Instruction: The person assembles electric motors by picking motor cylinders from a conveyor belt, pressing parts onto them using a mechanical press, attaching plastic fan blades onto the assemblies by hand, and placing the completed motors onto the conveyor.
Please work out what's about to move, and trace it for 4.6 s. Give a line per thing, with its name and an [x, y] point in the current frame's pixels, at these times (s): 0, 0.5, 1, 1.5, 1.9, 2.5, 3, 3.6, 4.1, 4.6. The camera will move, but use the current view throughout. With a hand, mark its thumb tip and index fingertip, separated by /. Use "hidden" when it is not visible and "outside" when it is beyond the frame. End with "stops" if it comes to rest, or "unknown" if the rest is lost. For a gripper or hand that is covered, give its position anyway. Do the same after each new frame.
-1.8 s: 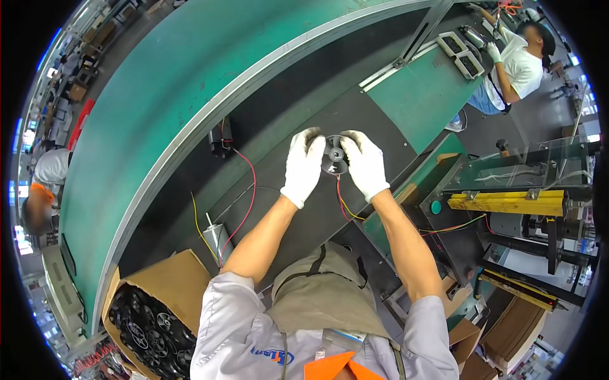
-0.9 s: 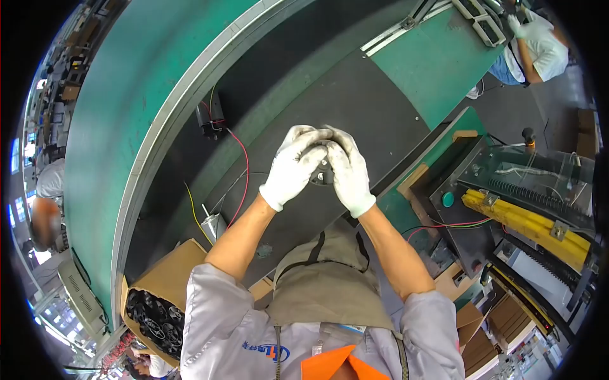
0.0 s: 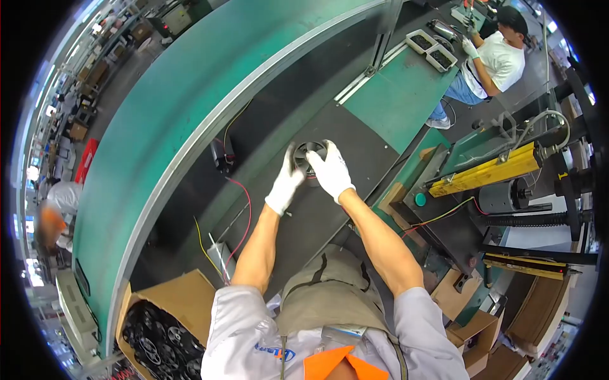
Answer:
grey cylindrical motor with wires: [310, 167] [288, 120] [284, 82] stops
black plastic fan blade: [309, 156] [276, 103] hidden hidden hidden hidden hidden hidden hidden hidden
grey cylindrical motor with wires: [499, 197] hidden hidden hidden [501, 199] [482, 228] [354, 201] [336, 171] [331, 168] [332, 165]
grey cylindrical motor with wires: [223, 154] [223, 154] [228, 151] [238, 139] [255, 184] [290, 224] [258, 250] [264, 259] [267, 275] [363, 315]
left hand: [307, 169]/[295, 148] [290, 116]/[294, 120] [220, 133]/[218, 136] [247, 133]/[237, 136] [245, 181]/[257, 177] [282, 213]/[292, 210] [260, 238]/[271, 231] [263, 250]/[267, 243] [264, 255]/[277, 247] [352, 312]/[371, 282]
right hand: [309, 154]/[326, 140] [340, 215]/[347, 203] [342, 226]/[344, 221] [402, 227]/[409, 220] [525, 193]/[533, 196] [502, 237]/[507, 230] [357, 174]/[357, 170] [314, 165]/[324, 141] [318, 170]/[320, 145] [366, 255]/[349, 253]

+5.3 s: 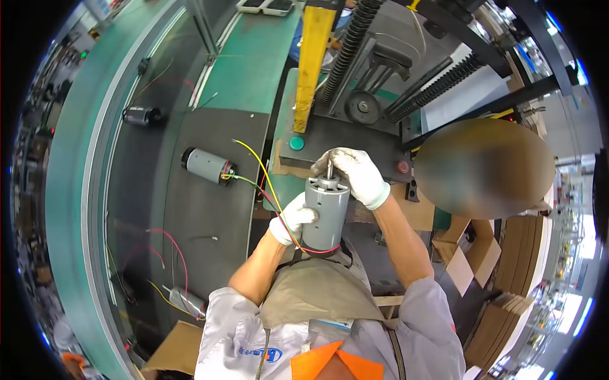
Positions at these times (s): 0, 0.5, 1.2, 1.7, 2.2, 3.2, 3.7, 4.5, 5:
grey cylindrical motor with wires: [324, 215] [389, 154] [407, 111] [388, 87] [392, 90] [402, 103] [388, 80] [384, 85] [383, 86]
left hand: [317, 216]/[337, 194] [383, 175]/[386, 130] [402, 119]/[410, 92] [382, 101]/[365, 72] [382, 106]/[372, 75] [390, 113]/[391, 83] [392, 100]/[367, 69] [385, 112]/[373, 83] [331, 156]/[329, 139]
right hand: [332, 156]/[318, 164] [388, 176]/[393, 153] [404, 117]/[416, 102] [380, 99]/[400, 82] [378, 101]/[396, 83] [392, 111]/[400, 99] [375, 92]/[400, 82] [367, 158]/[391, 136] [474, 242]/[473, 243]

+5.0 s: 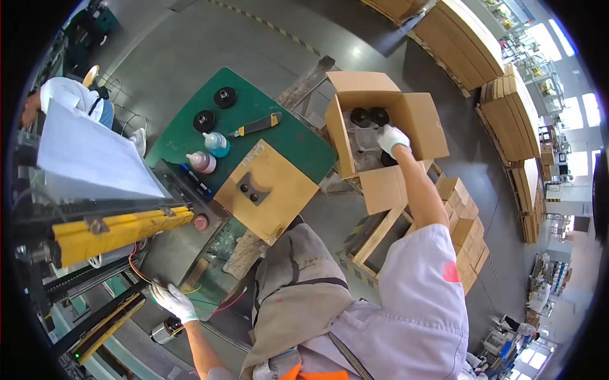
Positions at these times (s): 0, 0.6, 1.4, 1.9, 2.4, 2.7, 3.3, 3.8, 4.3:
black metal flywheel: hidden [394, 149] [152, 312] [97, 288] [84, 249] [86, 253] [90, 261] [69, 263] [69, 263]
left hand: [168, 285]/[154, 280] [169, 282]/[145, 283] [141, 302]/[144, 301] [110, 281]/[99, 271] [105, 263]/[84, 258] [106, 268]/[82, 262] [70, 270]/[67, 253] [90, 299]/[94, 284] [168, 314]/[152, 308]
right hand: [379, 138]/[382, 136] [396, 143]/[398, 142] [140, 312]/[143, 299] [86, 278]/[90, 281] [67, 240]/[69, 250] [68, 248]/[75, 251] [66, 247]/[66, 236] [81, 268]/[90, 264] [252, 293]/[254, 287]

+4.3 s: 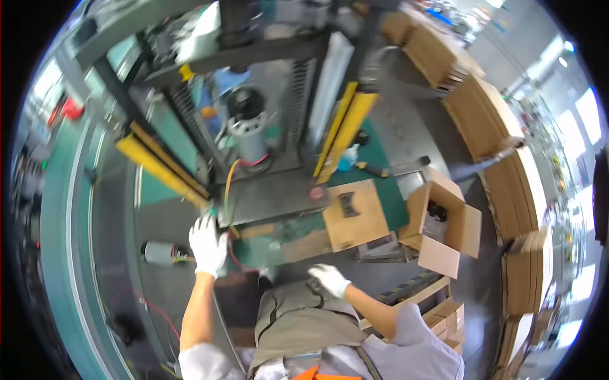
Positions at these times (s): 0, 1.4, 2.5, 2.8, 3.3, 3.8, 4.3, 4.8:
grey cylindrical motor with wires: [163, 254] [171, 284] [153, 286] [148, 286] [146, 291] [136, 286] stops
black plastic fan blade: hidden hidden hidden hidden outside [145, 329] [132, 283] [129, 281]
left hand: [222, 233]/[212, 215] [156, 288]/[164, 279] outside outside outside [148, 339]/[150, 337] [122, 291]/[120, 288] [123, 282]/[124, 276]
right hand: [310, 271]/[308, 270] [173, 305]/[158, 278] unknown

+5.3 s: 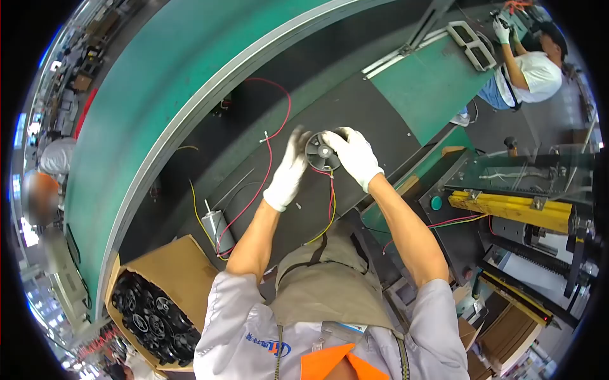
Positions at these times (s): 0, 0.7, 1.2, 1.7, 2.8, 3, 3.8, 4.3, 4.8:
grey cylindrical motor with wires: [324, 160] [312, 63] [330, 41] stops
grey cylindrical motor with wires: [512, 227] [512, 227] [512, 227] [512, 227] [434, 239] [382, 209] [354, 161] [357, 155] [357, 155]
grey cylindrical motor with wires: [222, 105] [222, 105] [232, 104] [244, 102] [316, 181] [294, 187] [288, 200] [378, 252] [414, 302]
black metal flywheel: [552, 247] [552, 247] [552, 247] [552, 247] [471, 270] [413, 215] [372, 154] [354, 130] [354, 130]
black plastic fan blade: [324, 150] [302, 49] hidden hidden hidden hidden hidden hidden hidden
left hand: [315, 159]/[302, 129] [316, 64]/[312, 71] [249, 85]/[244, 87] [254, 94]/[251, 98] [304, 181]/[330, 178] [275, 191]/[304, 179] [261, 191]/[303, 192] [379, 268]/[396, 242] [421, 314]/[429, 296]
right hand: [328, 134]/[332, 132] [356, 229]/[357, 224] [344, 218]/[347, 213] [467, 244]/[473, 236] [474, 261]/[476, 257] [411, 208]/[413, 203] [338, 124]/[347, 120] [419, 216]/[408, 212] [458, 277]/[447, 270]

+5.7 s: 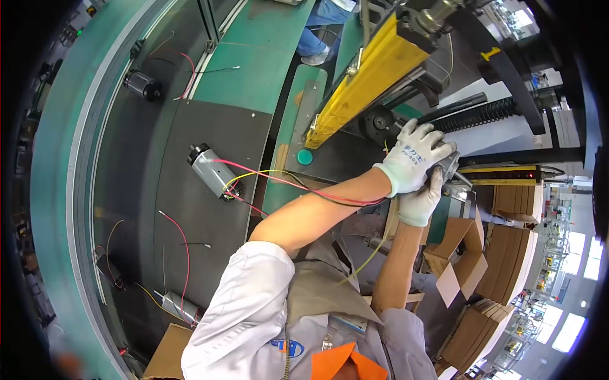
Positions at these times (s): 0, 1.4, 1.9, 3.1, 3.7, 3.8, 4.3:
grey cylindrical motor with wires: [433, 163] [412, 110] [408, 111] [408, 111] [408, 111] [408, 111] [412, 103]
black metal flywheel: hidden hidden hidden [446, 234] [376, 181] [385, 175] [453, 91]
left hand: [428, 171]/[453, 146] [416, 127]/[405, 93] [373, 132]/[370, 109] [424, 215]/[415, 204] [366, 153]/[382, 165] [373, 144]/[388, 158] [432, 132]/[411, 80]
right hand: [437, 171]/[438, 152] [469, 314]/[472, 300] [459, 256]/[456, 247] [455, 228]/[450, 226] [401, 174]/[386, 169] [409, 165]/[396, 164] [469, 91]/[457, 84]

